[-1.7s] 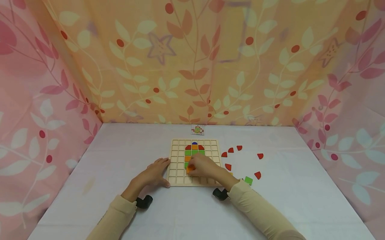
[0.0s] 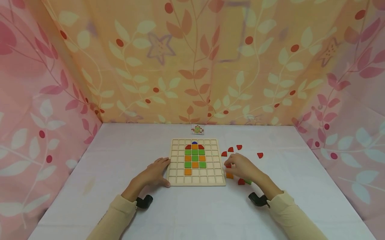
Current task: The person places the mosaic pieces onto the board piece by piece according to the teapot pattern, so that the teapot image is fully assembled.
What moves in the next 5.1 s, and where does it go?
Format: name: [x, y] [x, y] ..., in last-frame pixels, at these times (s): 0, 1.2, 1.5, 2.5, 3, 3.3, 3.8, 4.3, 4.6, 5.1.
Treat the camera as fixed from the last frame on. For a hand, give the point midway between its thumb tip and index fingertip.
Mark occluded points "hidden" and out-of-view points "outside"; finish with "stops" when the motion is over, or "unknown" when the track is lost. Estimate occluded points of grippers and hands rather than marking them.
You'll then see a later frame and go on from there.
green square tile: [248, 183] [249, 179] [249, 179] [223, 170] [206, 167] [202, 169] [196, 171] stops
right hand: [224, 170] [248, 183] [247, 183] [221, 172] [204, 171] [198, 172] [192, 173] [193, 174] [193, 174] [205, 167]

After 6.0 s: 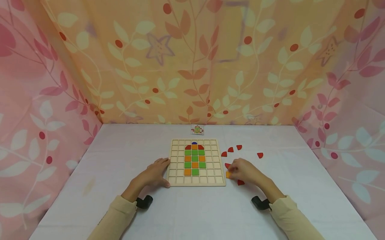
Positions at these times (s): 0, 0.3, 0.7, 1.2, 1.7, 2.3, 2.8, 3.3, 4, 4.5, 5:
orange square tile: [229, 175] [229, 175] [230, 175] [230, 175] [230, 175] [224, 171] [210, 170] [204, 171] stops
right hand: [228, 177] [228, 178] [229, 178] [230, 177] [229, 178] [223, 173] [209, 172] [202, 174] [201, 174] [201, 174] [215, 159]

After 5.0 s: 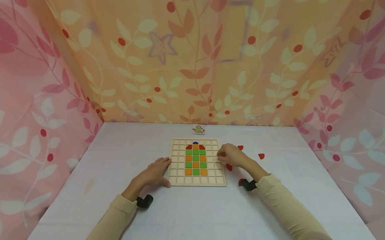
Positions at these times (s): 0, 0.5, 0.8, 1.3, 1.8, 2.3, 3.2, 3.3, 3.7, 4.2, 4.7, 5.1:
red quarter-circle tile: [232, 150] [231, 149] [232, 150] [232, 151] [231, 151] [231, 149] [196, 148] [192, 149] [180, 155] [175, 158] stops
right hand: [216, 159] [229, 151] [233, 152] [232, 153] [232, 153] [231, 151] [195, 151] [191, 152] [179, 156] [174, 161] [174, 158] [186, 151]

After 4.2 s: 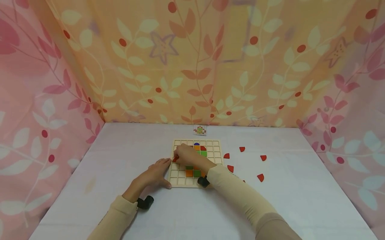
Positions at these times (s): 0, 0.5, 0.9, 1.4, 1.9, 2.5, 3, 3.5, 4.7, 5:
right hand: [175, 162] [175, 159] [187, 152] [212, 144] [226, 149] [241, 149] [241, 150] [241, 151] [240, 151] [238, 150]

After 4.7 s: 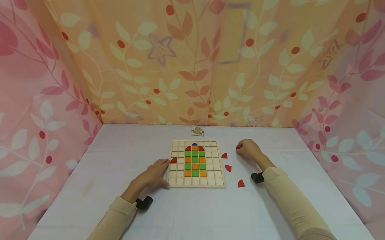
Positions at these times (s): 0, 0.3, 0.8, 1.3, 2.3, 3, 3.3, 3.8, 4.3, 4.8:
red quarter-circle tile: [239, 147] [237, 146] [229, 144] [216, 142] [189, 149] [180, 158] stops
right hand: [237, 151] [235, 150] [226, 146] [213, 145] [187, 152] [179, 161] [179, 162] [180, 160] [192, 154] [210, 152]

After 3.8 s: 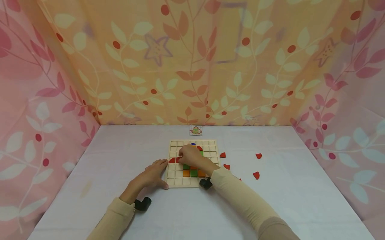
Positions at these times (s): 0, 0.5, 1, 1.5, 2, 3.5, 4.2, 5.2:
right hand: [178, 160] [190, 154] [208, 151] [220, 156] [223, 158] [224, 156] [226, 157] [216, 153]

